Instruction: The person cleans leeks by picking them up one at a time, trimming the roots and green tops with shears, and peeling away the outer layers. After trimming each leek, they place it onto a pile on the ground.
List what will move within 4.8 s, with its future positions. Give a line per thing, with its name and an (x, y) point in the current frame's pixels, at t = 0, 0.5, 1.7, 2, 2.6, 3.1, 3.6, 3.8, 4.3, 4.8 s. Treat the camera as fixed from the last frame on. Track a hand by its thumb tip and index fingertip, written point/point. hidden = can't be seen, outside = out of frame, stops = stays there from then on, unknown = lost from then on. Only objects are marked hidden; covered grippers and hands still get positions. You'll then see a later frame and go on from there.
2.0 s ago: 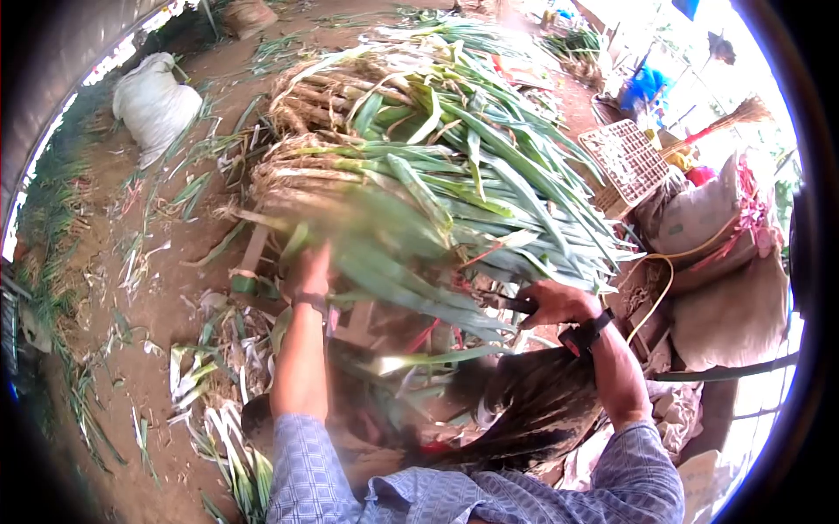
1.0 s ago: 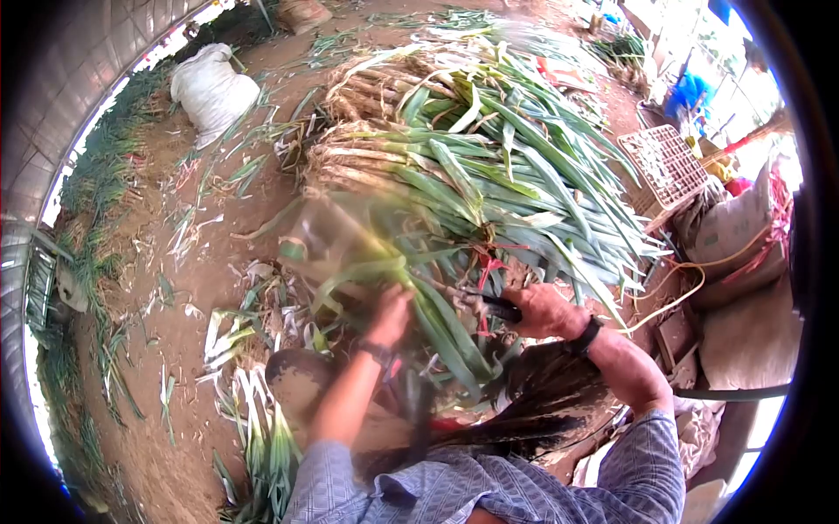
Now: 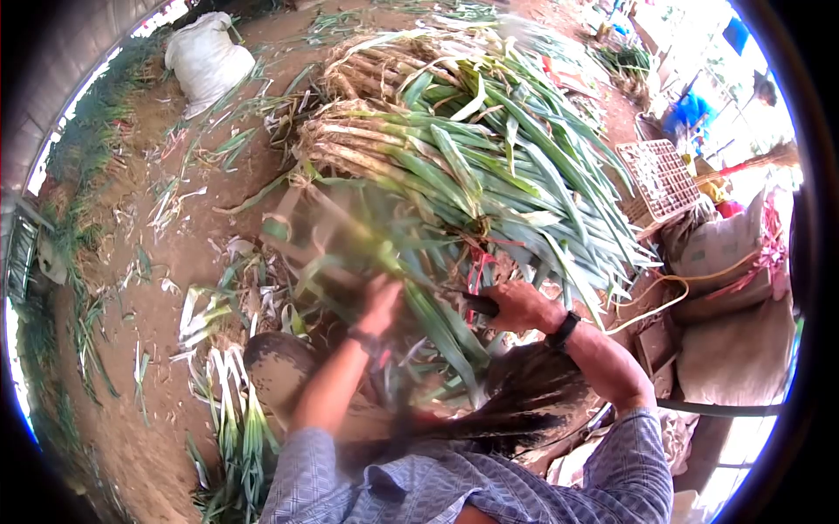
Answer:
long leek with green leaves: (393, 266) (394, 265) (407, 282) (397, 279) (406, 276) (399, 271) (397, 269) (394, 255) (380, 264) (383, 254)
black-handled metal trimming tool: (469, 300) (464, 287) (465, 279) (473, 296) (461, 285) (458, 277) (469, 285) (464, 275) (450, 277) (445, 259)
left hand: (403, 281)/(405, 274) (410, 283)/(411, 280) (423, 294)/(424, 293) (408, 285)/(403, 279) (421, 291)/(415, 282) (395, 272)/(395, 270) (365, 237)/(364, 241) (368, 228)/(373, 224) (347, 231)/(363, 227) (358, 225)/(374, 229)
right hand: (488, 322)/(483, 307) (480, 308)/(479, 293) (480, 302)/(476, 285) (487, 318)/(479, 298) (476, 300)/(467, 282) (464, 293)/(461, 269) (475, 302)/(471, 281) (472, 295)/(472, 272) (463, 285)/(453, 264) (462, 278)/(464, 249)

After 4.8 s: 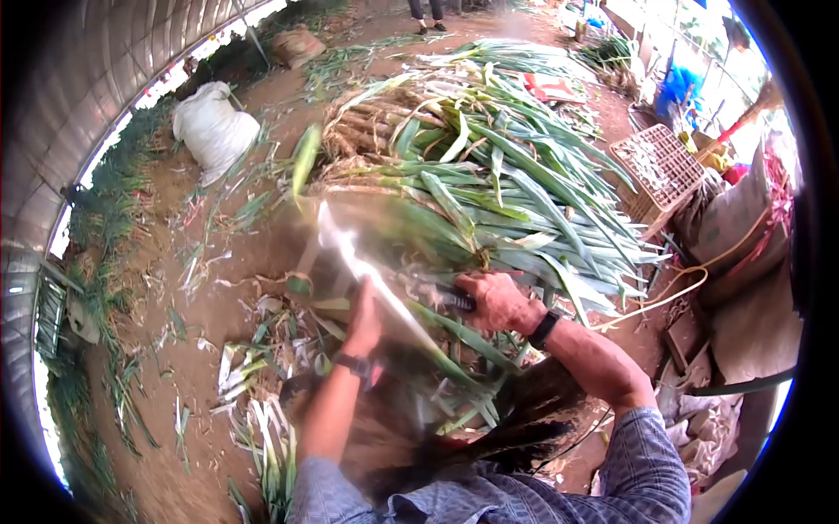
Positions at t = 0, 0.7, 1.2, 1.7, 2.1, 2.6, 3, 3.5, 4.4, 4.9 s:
long leek with green leaves: (391, 299) (375, 320) (365, 317) (353, 305) (354, 317) (319, 314) (160, 362) hidden hidden hidden
black-handled metal trimming tool: (446, 295) (429, 289) (428, 304) (419, 302) (427, 305) (466, 307) (508, 296) (507, 279) (537, 268) (506, 299)
bundle of unpeeled leeks: (439, 210) (439, 210) (439, 210) (439, 210) (439, 210) (439, 210) (439, 210) (439, 210) (443, 228) (423, 268)
left hand: (364, 275)/(380, 277) (347, 284)/(370, 301) (334, 283)/(351, 286) (337, 284)/(357, 300) (342, 288)/(362, 302) (259, 282)/(286, 289) (109, 298)/(124, 313) (278, 303)/(276, 311) (453, 200)/(434, 197) (429, 293)/(417, 263)
right hand: (464, 310)/(462, 284) (445, 308)/(441, 284) (452, 318)/(448, 297) (442, 319)/(437, 295) (447, 323)/(440, 301) (484, 325)/(474, 298) (525, 320)/(521, 303) (527, 304)/(530, 288) (551, 293)/(549, 274) (526, 322)/(524, 303)

